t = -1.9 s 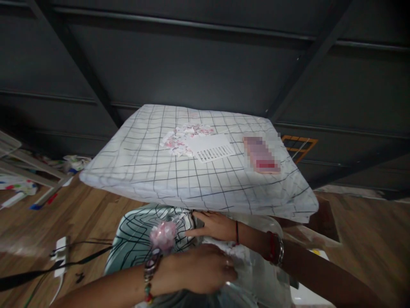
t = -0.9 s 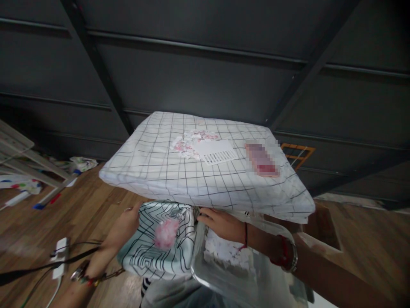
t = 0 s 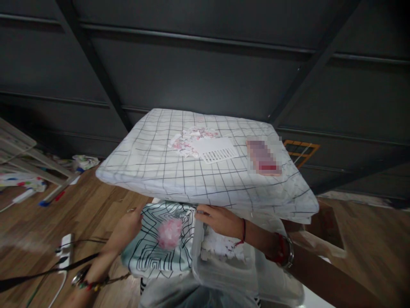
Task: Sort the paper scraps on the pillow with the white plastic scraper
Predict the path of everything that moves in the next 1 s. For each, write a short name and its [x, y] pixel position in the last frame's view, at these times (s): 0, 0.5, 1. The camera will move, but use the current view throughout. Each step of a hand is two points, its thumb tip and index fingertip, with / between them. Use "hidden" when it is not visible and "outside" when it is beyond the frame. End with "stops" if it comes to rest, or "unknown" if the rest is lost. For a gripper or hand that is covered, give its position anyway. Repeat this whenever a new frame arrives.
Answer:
left hand: [140, 216]/[148, 205] [149, 210]/[145, 198] [140, 213]/[143, 206]
right hand: [204, 218]/[196, 219] [217, 216]/[205, 210] [224, 208]/[212, 204]

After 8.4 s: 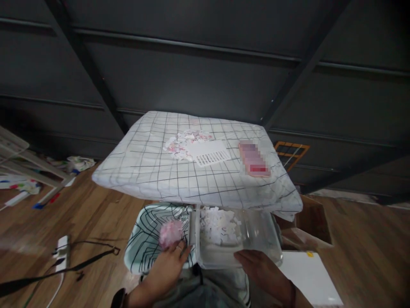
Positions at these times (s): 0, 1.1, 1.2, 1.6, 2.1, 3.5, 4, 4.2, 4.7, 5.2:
white slotted plastic scraper: [208, 153] [208, 153] [208, 153] [208, 153] [208, 153] [201, 147] [208, 143] [206, 147] [209, 148] [208, 153]
mint green bin with black line pattern: [161, 237] [158, 225] [159, 226] [158, 225] [158, 229] [156, 200] stops
clear plastic tub with white scraps: [237, 237] [230, 227] [230, 228] [229, 226] [232, 231] [221, 207] stops
left hand: [175, 264]/[190, 247] [169, 243]/[178, 242] [172, 244]/[180, 240] [172, 245]/[181, 234] [169, 254]/[180, 243] [72, 92]/[90, 98] [168, 137]/[167, 135] [168, 137]/[167, 136] [165, 137]/[164, 136] [165, 138]/[162, 137]
right hand: [246, 261]/[233, 259] [238, 247]/[228, 249] [235, 247]/[225, 245] [230, 246]/[221, 242] [231, 254]/[223, 249] [217, 150]/[212, 151] [228, 138]/[218, 138] [227, 139]/[217, 143] [230, 138]/[219, 142] [233, 142]/[222, 147]

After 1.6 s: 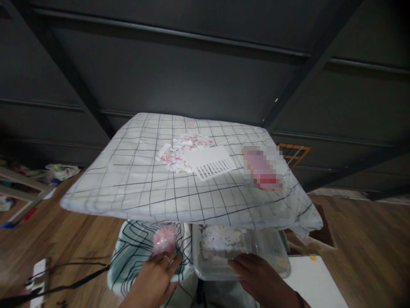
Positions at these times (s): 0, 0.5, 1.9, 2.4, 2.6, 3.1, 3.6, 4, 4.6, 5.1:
white slotted plastic scraper: [210, 162] [210, 162] [201, 156] [209, 151] [208, 156] [212, 159] [212, 165] [210, 166] [212, 164] [202, 161]
mint green bin with black line pattern: [152, 256] [153, 260] [147, 245] stops
clear plastic tub with white scraps: [240, 251] [243, 257] [234, 239] stops
left hand: [171, 282]/[182, 264] [168, 294]/[181, 276] outside/[42, 100] [162, 145]/[160, 143] [161, 145]/[160, 144] [157, 145]/[157, 143] [158, 146]/[155, 144] stops
right hand: [241, 274]/[230, 270] [244, 285]/[234, 281] [221, 160]/[215, 161] [235, 146]/[222, 146] [234, 148]/[222, 152] [240, 148]/[226, 153] [244, 153]/[230, 159] [241, 156]/[227, 162] [244, 157]/[229, 161] [232, 153]/[218, 159]

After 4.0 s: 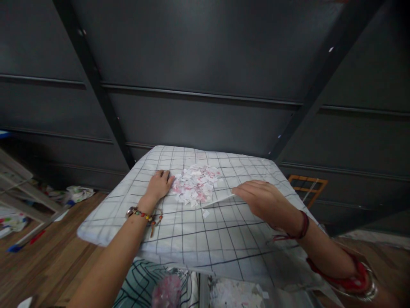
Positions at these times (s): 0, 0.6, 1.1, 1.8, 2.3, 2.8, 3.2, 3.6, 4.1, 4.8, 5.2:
white slotted plastic scraper: [220, 200] [222, 198] [213, 194] [206, 190] [201, 187] [217, 194] [201, 201] [200, 196] [201, 199] stops
right hand: [251, 193]/[236, 198] [254, 194]/[238, 197] [241, 190]/[228, 195] [231, 186]/[222, 190] [224, 183]/[216, 187] [245, 190]/[232, 194] [220, 195]/[217, 203] [225, 190]/[217, 197] [223, 193]/[218, 200] [214, 195]/[212, 202] [219, 193]/[215, 201]

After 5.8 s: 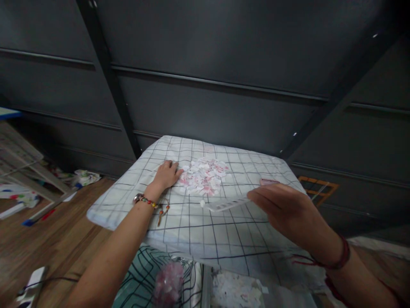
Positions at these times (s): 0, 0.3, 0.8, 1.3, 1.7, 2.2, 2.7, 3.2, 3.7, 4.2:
white slotted plastic scraper: [229, 204] [225, 200] [229, 201] [233, 189] [234, 191] [235, 195] [229, 197] [227, 200] [239, 184] [240, 192]
right hand: [257, 195]/[248, 206] [255, 193]/[239, 198] [262, 194]/[246, 197] [264, 189]/[248, 189] [264, 191]/[250, 194] [270, 192]/[253, 196] [259, 192]/[243, 196] [262, 190]/[244, 194] [265, 179]/[252, 181] [267, 184]/[254, 186]

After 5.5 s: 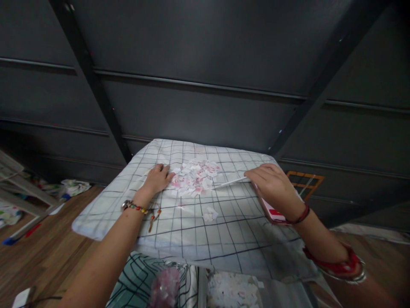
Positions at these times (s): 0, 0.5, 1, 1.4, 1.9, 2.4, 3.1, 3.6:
white slotted plastic scraper: [230, 183] [228, 179] [229, 182] [234, 186] [232, 191] [231, 192] [232, 194] [229, 187]
right hand: [253, 177]/[245, 179] [251, 174]/[240, 175] [253, 178]/[244, 180] [262, 183]/[251, 183] [261, 187]/[246, 188] [260, 188]/[245, 189] [262, 189]/[246, 192] [255, 182]/[243, 185]

